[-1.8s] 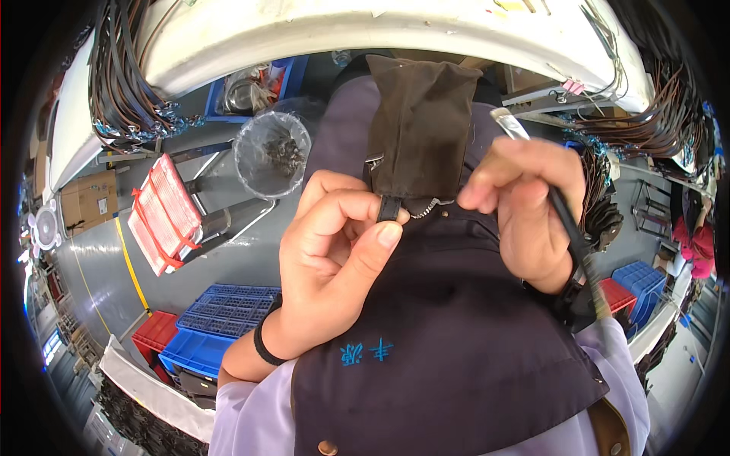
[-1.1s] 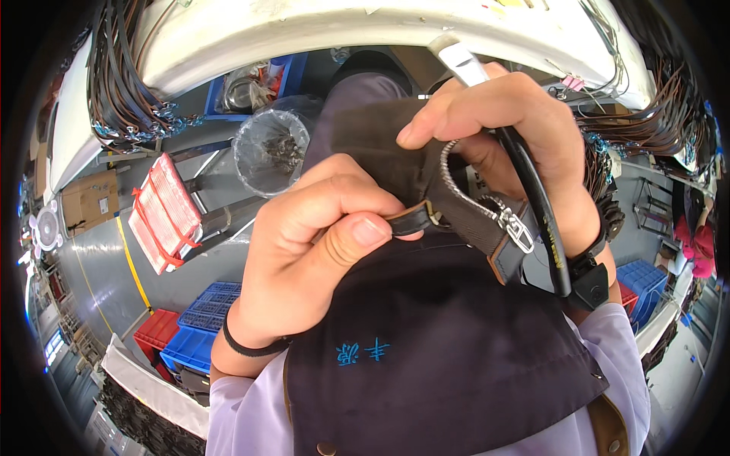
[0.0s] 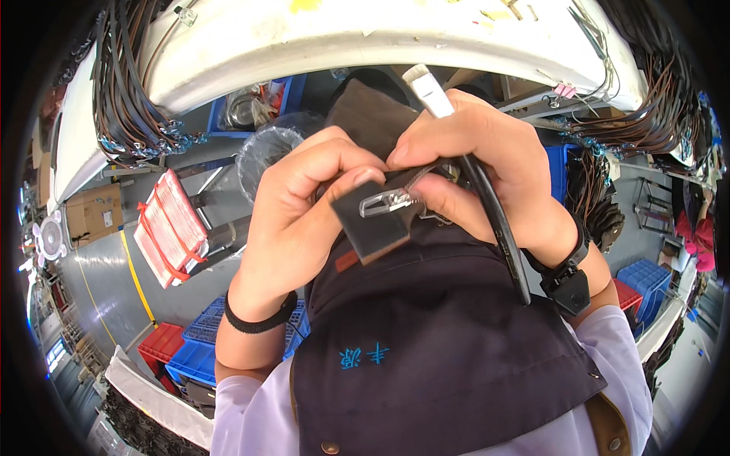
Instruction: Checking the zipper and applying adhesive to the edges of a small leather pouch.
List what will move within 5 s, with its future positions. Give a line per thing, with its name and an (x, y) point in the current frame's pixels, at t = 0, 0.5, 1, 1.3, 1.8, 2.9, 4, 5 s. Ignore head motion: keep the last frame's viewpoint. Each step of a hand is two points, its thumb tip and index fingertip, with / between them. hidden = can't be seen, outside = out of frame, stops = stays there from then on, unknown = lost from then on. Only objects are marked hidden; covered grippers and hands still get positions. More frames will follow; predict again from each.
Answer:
dark olive zippered pouch with strap: (382, 142) (408, 123) (422, 127) (417, 148) (409, 174) (433, 162) (438, 142) (438, 150)
black-handled flat brush: (481, 182) (504, 142) (529, 136) (590, 175) (551, 167) (587, 277) (569, 162) (583, 186)
left hand: (373, 185)/(379, 183) (428, 146)/(397, 108) (391, 126)/(379, 97) (386, 98)/(367, 68) (333, 120)/(360, 137) (377, 156)/(397, 139) (437, 88)/outside (399, 58)/(397, 55)
right hand: (425, 176)/(408, 155) (425, 96)/(438, 69) (451, 83)/(470, 51) (446, 203)/(553, 79) (453, 147)/(488, 95) (463, 182)/(482, 162) (471, 97)/(520, 74) (535, 136)/(512, 68)

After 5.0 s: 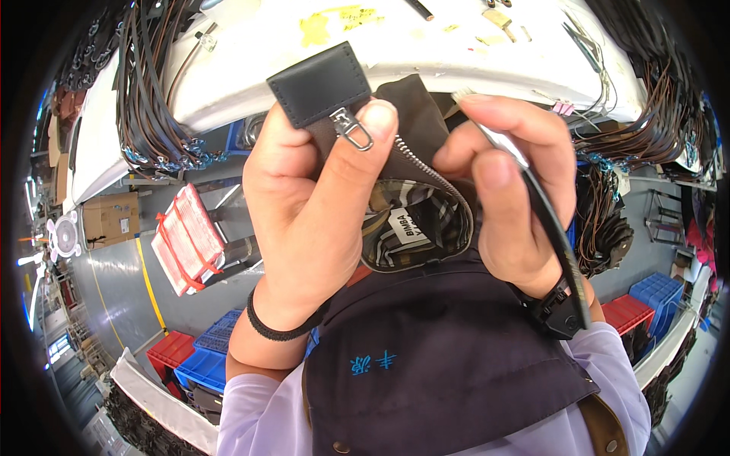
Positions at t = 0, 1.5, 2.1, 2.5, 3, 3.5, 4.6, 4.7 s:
dark olive zippered pouch with strap: (411, 177) (429, 180) (394, 170) (440, 167) (468, 204) (480, 252) (457, 240) (463, 238)
black-handled flat brush: (542, 199) (533, 244) (498, 224) (566, 195) (596, 201) (563, 238) (565, 301) (563, 291)
left hand: (375, 107)/(378, 101) (414, 284)/(419, 300) (313, 176)/(304, 167) (354, 150)/(331, 112) (439, 292)/(439, 284) (455, 308)/(442, 291) (430, 313)/(436, 299) (453, 301)/(448, 282)
right hand: (493, 160)/(477, 101) (459, 223)/(483, 211) (443, 199)/(455, 175) (503, 136)/(515, 120) (541, 136)/(532, 122) (541, 177)/(536, 166) (497, 306)/(538, 308) (489, 301)/(534, 280)

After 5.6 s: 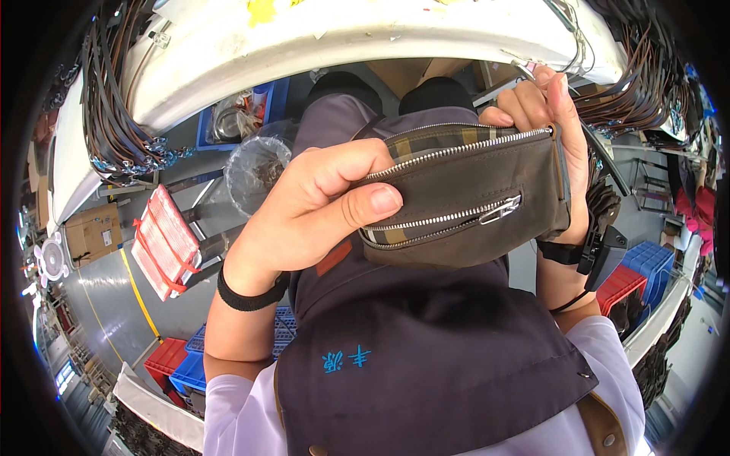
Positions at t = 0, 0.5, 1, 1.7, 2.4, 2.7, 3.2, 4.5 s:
dark olive zippered pouch with strap: (462, 194) (452, 204) (442, 210) (432, 232) (370, 173) (378, 146) (378, 150) (396, 170)
black-handled flat brush: (587, 131) (578, 150) (598, 219) (619, 244) (447, 135) (473, 29) outside hidden
left hand: (396, 194)/(377, 206) (388, 187)/(371, 190) (385, 228)/(361, 213) (347, 262)/(331, 221) (386, 150)/(372, 132) (365, 138)/(355, 132) (364, 140)/(355, 133) (362, 144)/(352, 131)
right hand: (562, 70)/(555, 110) (554, 94)/(514, 93) (518, 204)/(557, 200) (574, 234)/(611, 206) (410, 113)/(423, 105) (444, 3)/outside (412, 37)/outside (445, 123)/(449, 107)

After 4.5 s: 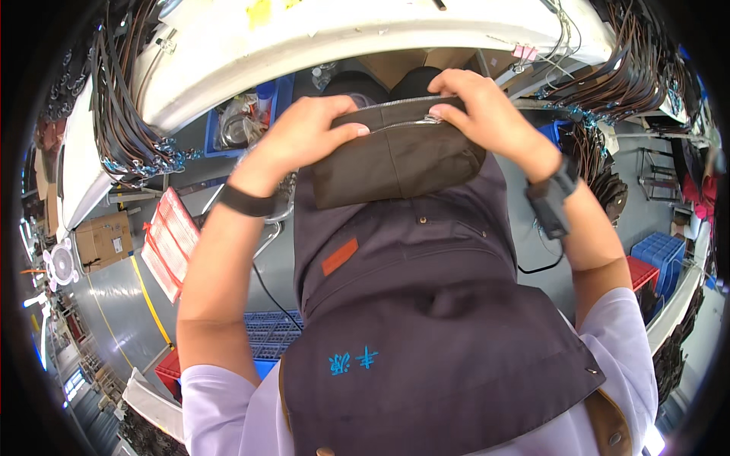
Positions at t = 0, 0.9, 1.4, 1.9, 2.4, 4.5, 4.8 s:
dark olive zippered pouch with strap: (394, 154) (393, 152) (401, 157) (406, 156) (418, 166) hidden hidden
left hand: (360, 131)/(350, 120) (339, 167)/(338, 158) (350, 173)/(351, 164) (390, 173)/(386, 160) (376, 159)/(369, 148) (329, 90)/(335, 86) (325, 90)/(330, 88)
right hand: (436, 106)/(439, 92) (467, 150)/(477, 149) (459, 166)/(470, 156) (434, 180)/(432, 148) (476, 170)/(479, 148) unknown

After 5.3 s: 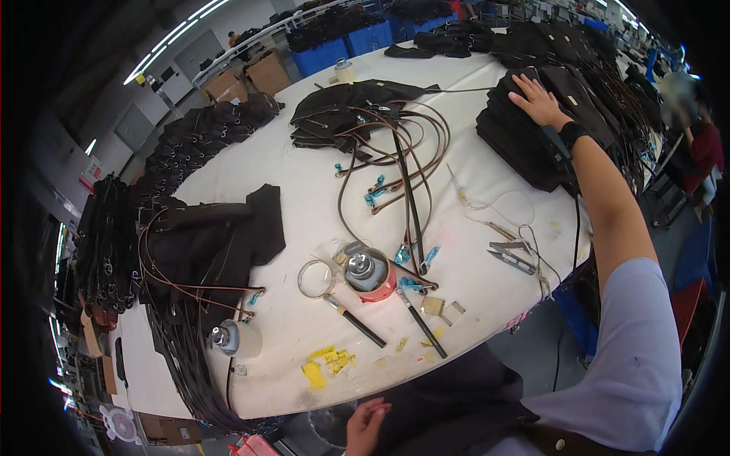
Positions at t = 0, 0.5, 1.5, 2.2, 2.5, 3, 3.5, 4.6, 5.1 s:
dark olive zippered pouch with strap: (359, 97) (359, 97) (365, 79) hidden outside outside outside outside outside
left hand: (381, 411)/(381, 400) (352, 409)/(357, 400) (340, 398)/(344, 392) (398, 420)/(399, 398) outside/(436, 443) outside outside outside outside
right hand: (509, 97)/(514, 76) (421, 122)/(422, 116) (397, 18)/(397, 24) unknown

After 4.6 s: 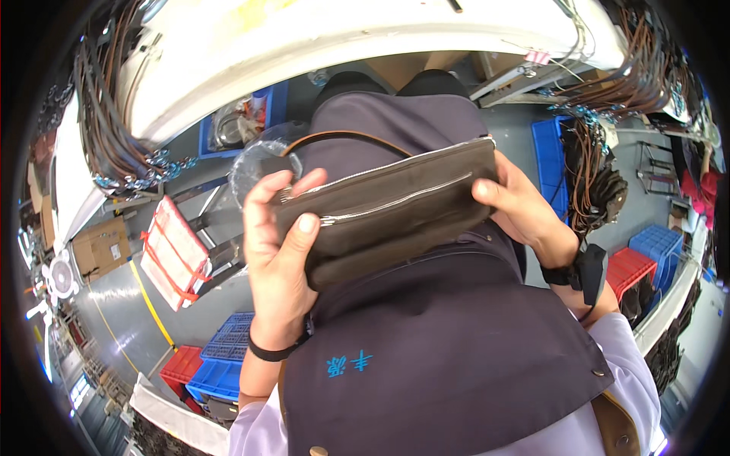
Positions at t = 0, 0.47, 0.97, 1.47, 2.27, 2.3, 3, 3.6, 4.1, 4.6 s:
dark olive zippered pouch with strap: (388, 214) (367, 206) (379, 204) (382, 194) (414, 172) (414, 172) (395, 182) (375, 260) (357, 268) (366, 251)
left hand: (311, 218)/(285, 172) (292, 215)/(293, 160) (333, 242)/(316, 167) (270, 213)/(269, 173) (393, 195)/(389, 195) (389, 192)/(386, 192) (351, 160)/(374, 125) (399, 232)/(391, 200) (388, 243)/(388, 227) (362, 222)/(352, 218)
right hand: (475, 186)/(457, 151) (470, 188)/(501, 139) (379, 213)/(377, 191) (480, 130)/(487, 114) (401, 226)/(449, 143) (398, 221)/(443, 138) (417, 176)/(426, 145) (421, 246)/(417, 204) (413, 238)/(411, 213) (403, 206)/(407, 185)

